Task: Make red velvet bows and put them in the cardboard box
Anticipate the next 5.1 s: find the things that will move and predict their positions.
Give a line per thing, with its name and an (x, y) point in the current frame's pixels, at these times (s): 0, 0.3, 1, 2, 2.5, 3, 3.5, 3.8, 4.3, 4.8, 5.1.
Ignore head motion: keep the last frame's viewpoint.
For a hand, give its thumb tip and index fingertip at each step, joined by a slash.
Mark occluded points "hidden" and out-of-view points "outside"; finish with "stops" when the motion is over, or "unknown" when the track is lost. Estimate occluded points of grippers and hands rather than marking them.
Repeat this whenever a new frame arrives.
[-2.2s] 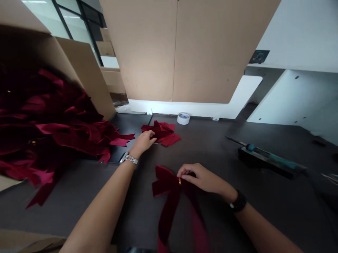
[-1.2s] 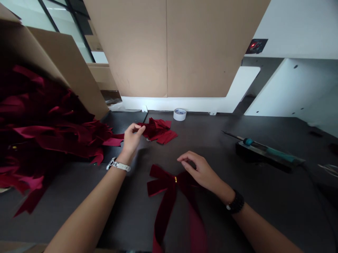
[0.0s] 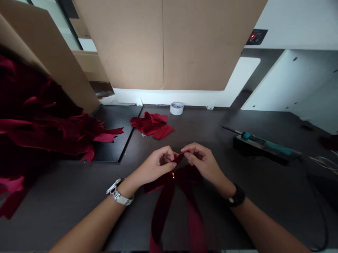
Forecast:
red velvet bow with gold tie: (173, 178) (173, 178) (173, 178) (173, 178) (173, 178) (173, 178) (173, 178) (173, 178) (173, 174) (175, 171) (175, 169)
short red velvet strip: (178, 157) (179, 158) (180, 155) (178, 151) (179, 152) (184, 151) (183, 149) (186, 151) (180, 167) (181, 166) (178, 162)
left hand: (178, 165)/(171, 163) (178, 164)/(170, 162) (174, 159)/(169, 160) (173, 154)/(171, 154) (174, 153)/(170, 156) (180, 155)/(177, 158) (178, 154)/(175, 158) (178, 156)/(174, 158) (169, 177)/(171, 170) (177, 180)/(176, 169) (176, 176)/(175, 166)
right hand: (185, 153)/(181, 153) (186, 154)/(182, 153) (183, 158)/(178, 155) (184, 151)/(189, 144) (186, 148)/(192, 142) (183, 149)/(173, 156) (180, 153)/(176, 150) (180, 155)/(182, 157) (175, 179)/(175, 171) (175, 176)/(177, 172) (175, 170)/(176, 168)

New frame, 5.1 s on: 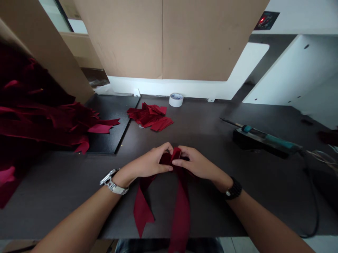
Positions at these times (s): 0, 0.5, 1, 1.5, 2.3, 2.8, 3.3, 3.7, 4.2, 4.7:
red velvet bow with gold tie: (172, 161) (175, 158) (181, 163) (172, 158) (170, 160) (173, 159) (173, 159) (175, 158) (176, 159) (176, 161)
left hand: (173, 168)/(173, 159) (175, 162)/(174, 153) (177, 165)/(179, 161) (174, 152)/(172, 154) (177, 153)/(173, 156) (177, 151)/(173, 156) (178, 159)/(176, 159) (178, 156)/(176, 158) (177, 156)/(175, 156) (176, 155)/(172, 155)
right hand: (172, 162)/(173, 160) (175, 151)/(180, 155) (174, 156)/(174, 155) (173, 171)/(174, 169) (173, 159)/(176, 165) (174, 154)/(179, 158) (174, 159)/(179, 154) (176, 158)/(176, 156) (177, 157)/(173, 154) (181, 152)/(177, 145)

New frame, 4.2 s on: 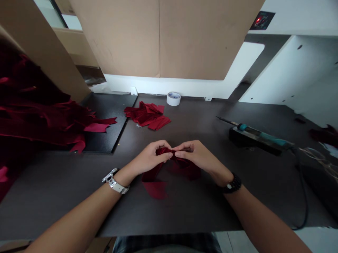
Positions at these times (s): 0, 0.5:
right hand: (174, 155)/(171, 152) (178, 150)/(175, 143)

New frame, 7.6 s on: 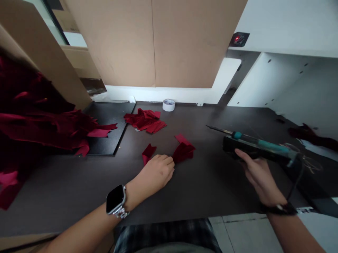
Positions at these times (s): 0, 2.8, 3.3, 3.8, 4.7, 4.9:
teal soldering iron on black stand: (255, 147) hidden (234, 138) stops
red velvet bow with gold tie: hidden hidden (62, 119) (94, 77) (168, 186) (165, 166)
left hand: (173, 169)/(172, 171) (60, 118)/(63, 115) (70, 111)/(72, 112) (57, 57)/(70, 68) (139, 145)/(143, 146) (145, 135)/(146, 134)

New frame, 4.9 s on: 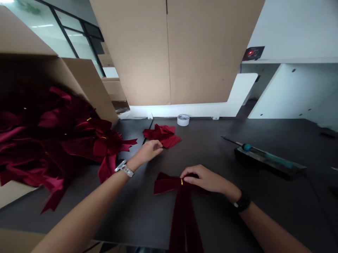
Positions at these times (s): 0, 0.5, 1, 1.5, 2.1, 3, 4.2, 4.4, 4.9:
short red velvet strip: hidden (160, 139) (190, 159) (190, 162) (189, 160) (190, 161) stops
left hand: (162, 150)/(163, 149) (164, 140)/(164, 142) (183, 161)/(179, 161) (188, 166)/(188, 165) (185, 167)/(188, 165) (188, 166)/(189, 166) (189, 167)/(186, 173) stops
right hand: (183, 178)/(180, 182) (189, 165)/(186, 170) (190, 158)/(190, 162) (188, 165)/(190, 168) (190, 161)/(192, 161) (191, 160)/(193, 162) (187, 163)/(191, 169) (190, 158)/(191, 167) (188, 164)/(189, 168)

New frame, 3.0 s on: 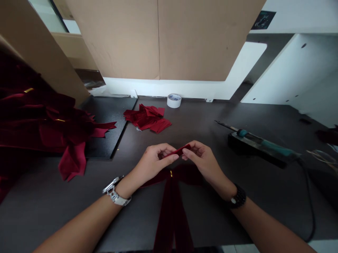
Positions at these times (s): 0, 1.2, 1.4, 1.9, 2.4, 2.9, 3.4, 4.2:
red velvet bow with gold tie: (172, 176) (172, 176) (172, 176) (172, 176) (172, 178) (173, 168) (175, 166) (177, 165)
short red velvet strip: (180, 150) (183, 151) (183, 151) (183, 151) (179, 160) (179, 161) (180, 159) (178, 156)
left hand: (178, 156)/(178, 156) (179, 158)/(175, 164) (179, 159)/(176, 165) (178, 158)/(174, 164) (171, 183)/(169, 172) (175, 171)/(173, 164) (173, 172)/(176, 165) (179, 173)/(178, 162)
right hand: (182, 150)/(183, 152) (177, 153)/(181, 159) (181, 147)/(181, 157) (178, 155)/(179, 158) (178, 162)/(176, 162) stops

